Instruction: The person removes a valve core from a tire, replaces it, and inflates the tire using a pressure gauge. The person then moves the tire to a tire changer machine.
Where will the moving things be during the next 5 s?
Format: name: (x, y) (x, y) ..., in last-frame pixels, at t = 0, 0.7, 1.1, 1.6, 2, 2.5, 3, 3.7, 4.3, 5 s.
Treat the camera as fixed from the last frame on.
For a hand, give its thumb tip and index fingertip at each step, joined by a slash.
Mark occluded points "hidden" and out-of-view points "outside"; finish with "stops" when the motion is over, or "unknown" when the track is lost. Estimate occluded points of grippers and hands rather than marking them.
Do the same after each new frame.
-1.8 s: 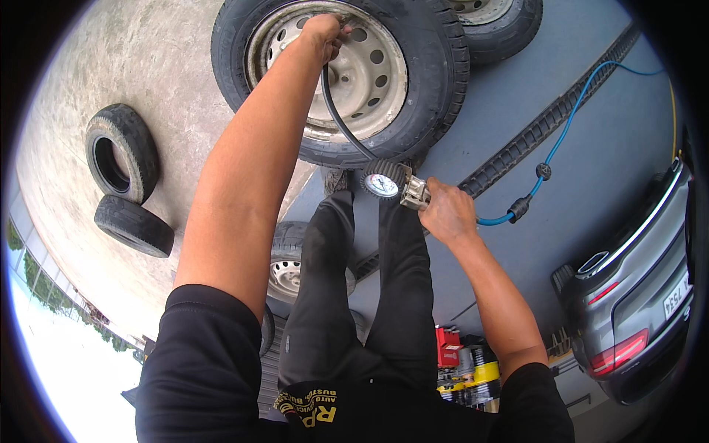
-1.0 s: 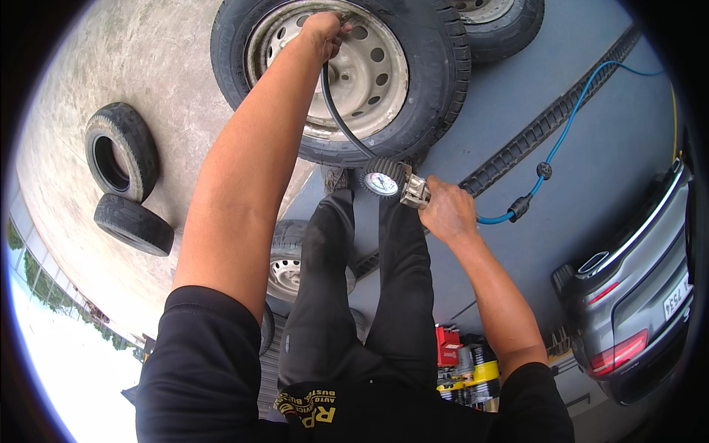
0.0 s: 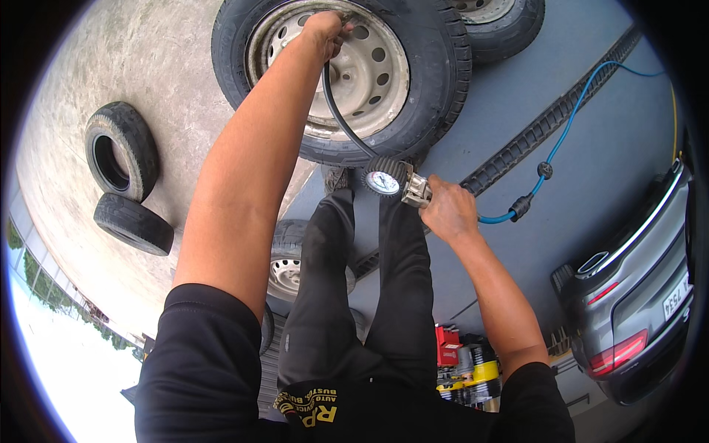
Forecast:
tire inflator with dial gauge and hose: (395, 183) (395, 183) (395, 182) (395, 182) (395, 181) (396, 181) (398, 183) (398, 180) (396, 179) (395, 167)

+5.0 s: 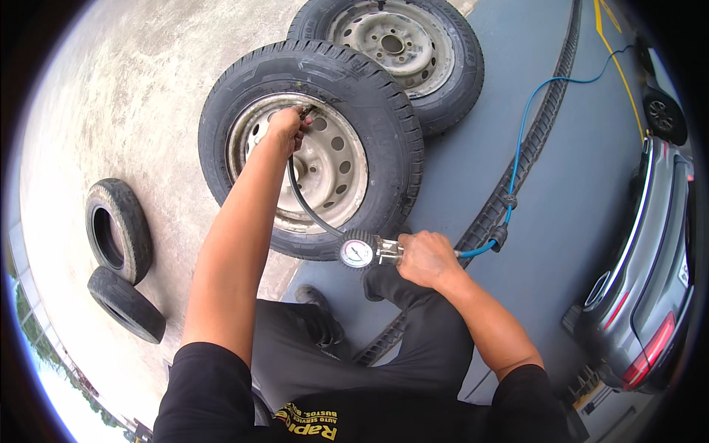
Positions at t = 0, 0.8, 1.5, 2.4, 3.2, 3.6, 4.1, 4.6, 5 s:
tire inflator with dial gauge and hose: (368, 250) (374, 235) (365, 238) (373, 236) (363, 234) (362, 234) (352, 236) (359, 231) (374, 224)
left hand: (299, 105)/(307, 119) (307, 88)/(314, 106) (296, 95)/(304, 106) (298, 88)/(308, 97) (306, 82)/(302, 95) (293, 102)/(288, 97) (295, 106)/(290, 107) (299, 104)/(295, 105) (304, 95)/(301, 97)

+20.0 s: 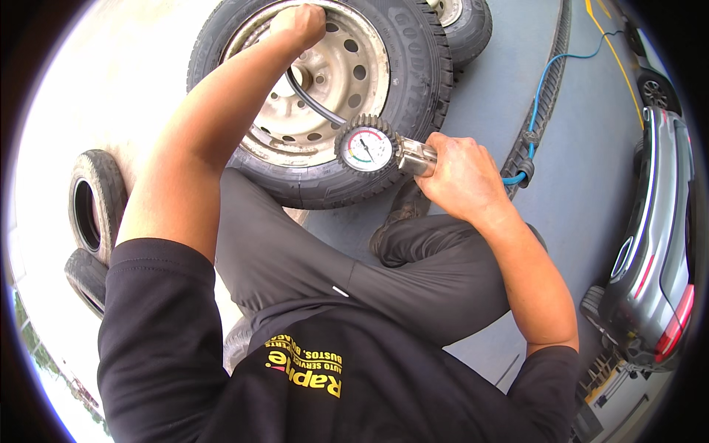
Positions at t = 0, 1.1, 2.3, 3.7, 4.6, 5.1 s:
tire inflator with dial gauge and hose: (381, 150) (385, 173) (297, 217) (301, 206) (465, 221) (433, 312)
small metal clip-on air chuck: hidden hidden (276, 263) (262, 290) (389, 355) hidden
left hand: (312, 24)/(306, 28) (279, 34)/(275, 40) (286, 256)/(298, 268) (270, 283)/(286, 294) (389, 358)/(386, 348) (409, 411)/(410, 408)
right hand: (429, 168)/(438, 162) (430, 182)/(433, 172) (298, 62)/(301, 61) (363, 195)/(337, 190) (459, 215)/(463, 203) (350, 269)/(355, 258)

